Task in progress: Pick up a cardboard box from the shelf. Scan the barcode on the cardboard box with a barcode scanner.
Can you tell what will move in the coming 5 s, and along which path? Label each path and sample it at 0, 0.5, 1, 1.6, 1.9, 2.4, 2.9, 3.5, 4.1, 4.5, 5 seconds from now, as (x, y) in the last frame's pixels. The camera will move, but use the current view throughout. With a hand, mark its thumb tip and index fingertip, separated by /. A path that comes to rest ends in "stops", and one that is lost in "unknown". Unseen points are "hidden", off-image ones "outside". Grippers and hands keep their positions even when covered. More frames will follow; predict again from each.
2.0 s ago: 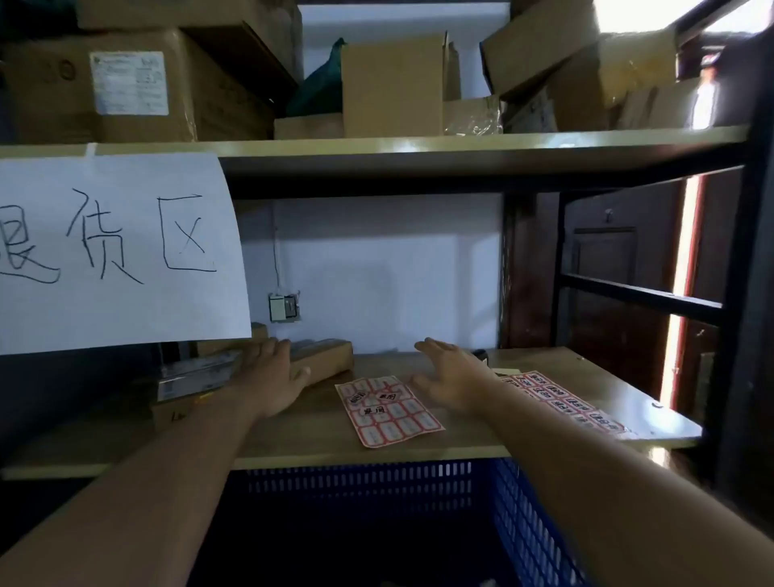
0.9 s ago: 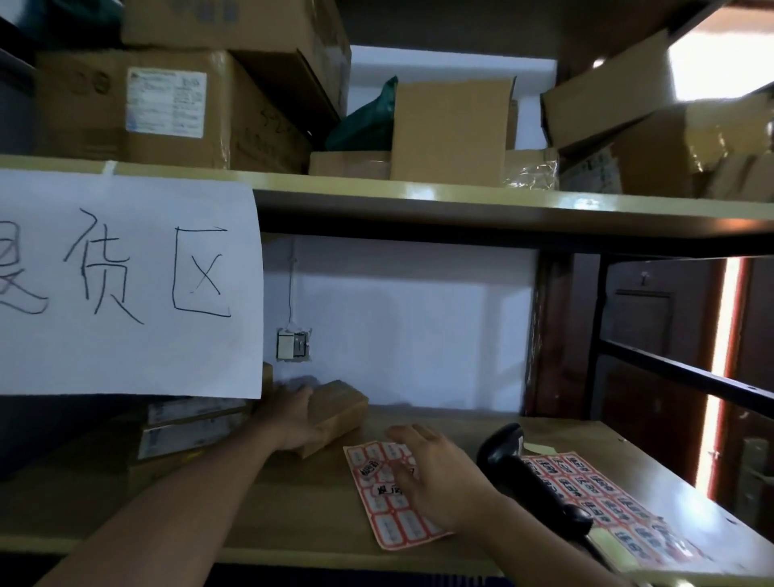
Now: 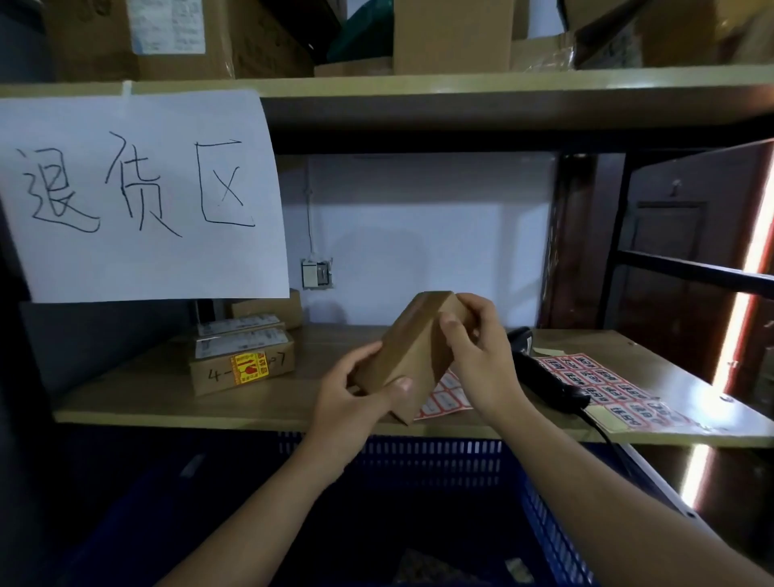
small cardboard box with white shipping label: (414, 353) (415, 348) (408, 327) (415, 334) (421, 342) (410, 349) (400, 326) (378, 298) stops
black handheld barcode scanner: (542, 373) (542, 373) (542, 373) (542, 373) (542, 373) (528, 360) (531, 349) (503, 323) (494, 340) stops
left hand: (412, 379)/(387, 339) (436, 416)/(386, 332) (402, 380)/(383, 331) (416, 413)/(388, 351) (418, 411)/(400, 365) (403, 415)/(393, 374) (392, 388)/(386, 354) (376, 361)/(368, 329) (371, 362)/(372, 333) (374, 361)/(373, 337) (374, 363)/(375, 340)
right hand: (443, 312)/(452, 297) (414, 322)/(445, 287) (428, 324)/(434, 303) (420, 345)/(446, 314) (427, 355)/(446, 329) (508, 374)/(526, 346) (531, 366)/(537, 351) (468, 332)/(476, 346) (451, 340)/(459, 362) (446, 339)/(454, 366) (450, 340)/(456, 370)

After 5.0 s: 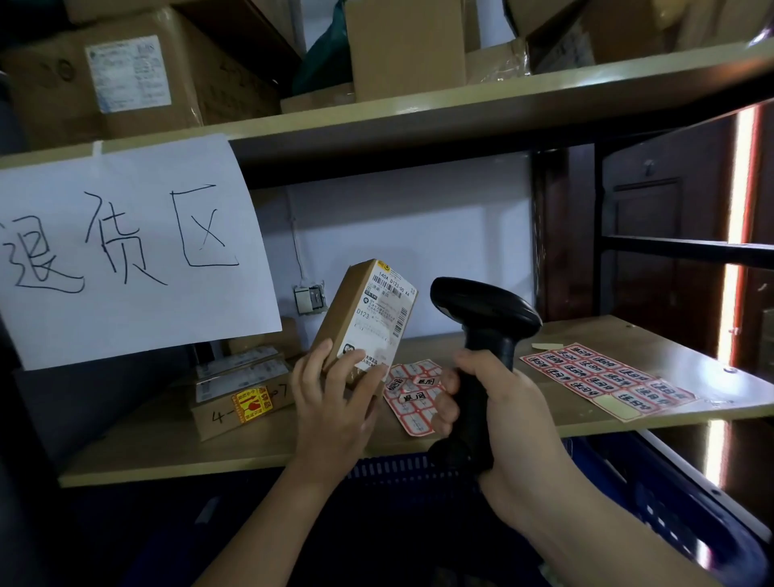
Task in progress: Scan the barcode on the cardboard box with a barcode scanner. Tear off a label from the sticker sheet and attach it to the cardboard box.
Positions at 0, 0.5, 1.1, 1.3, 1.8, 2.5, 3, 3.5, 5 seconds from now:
small cardboard box with white shipping label: (368, 322) (343, 320) (341, 351) (337, 354) (332, 355) (330, 359) (332, 361) (330, 363) (389, 328)
black handheld barcode scanner: (485, 350) (494, 321) (509, 358) (502, 355) (527, 368) stops
red-bordered sticker label with black characters: (426, 380) (426, 380) (426, 380) (426, 380) hidden hidden (410, 381) (409, 350) (391, 339)
left hand: (376, 383)/(372, 360) (360, 375)/(346, 354) (355, 411)/(340, 387) (353, 413)/(339, 389) (350, 417)/(334, 393) (349, 414)/(332, 392) (350, 417)/(335, 394) (348, 420)/(334, 396) (407, 405)/(387, 395)
right hand: (444, 354)/(455, 383) (480, 317)/(483, 318) (501, 377)/(515, 353) (486, 353)/(497, 331) (409, 390)/(421, 392) (402, 390)/(389, 384) (414, 382)/(418, 379) (413, 352)/(416, 347) (379, 340)/(434, 290)

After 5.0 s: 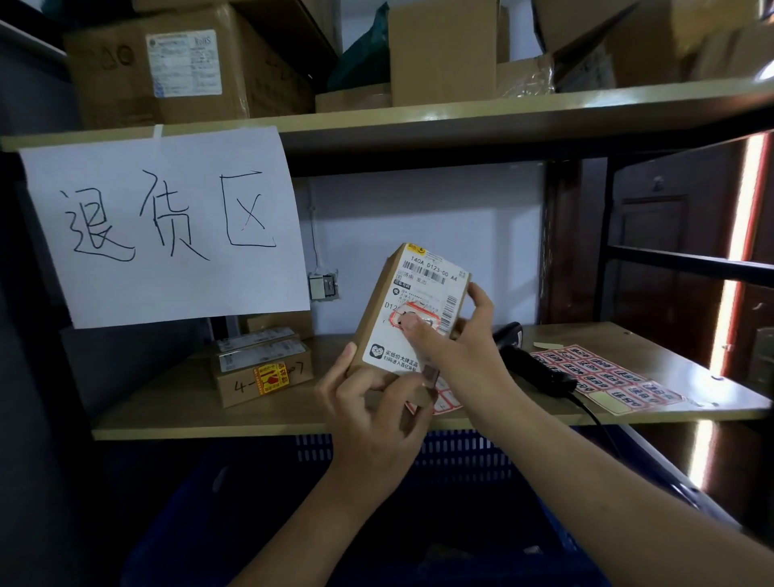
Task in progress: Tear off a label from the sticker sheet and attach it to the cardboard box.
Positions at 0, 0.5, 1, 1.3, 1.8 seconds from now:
small cardboard box with white shipping label: (412, 312) (408, 343) (411, 340) (417, 338) (425, 356)
red-bordered sticker label with black characters: (417, 320) (407, 348) (413, 348) (419, 346) (422, 364)
left hand: (423, 382)/(409, 369) (411, 329)/(395, 307) (390, 321)/(392, 312) (407, 334)/(401, 310) (413, 340)/(397, 318)
right hand: (404, 321)/(454, 282) (399, 345)/(453, 277) (414, 341)/(451, 287) (433, 334)/(448, 292) (426, 344)/(445, 304)

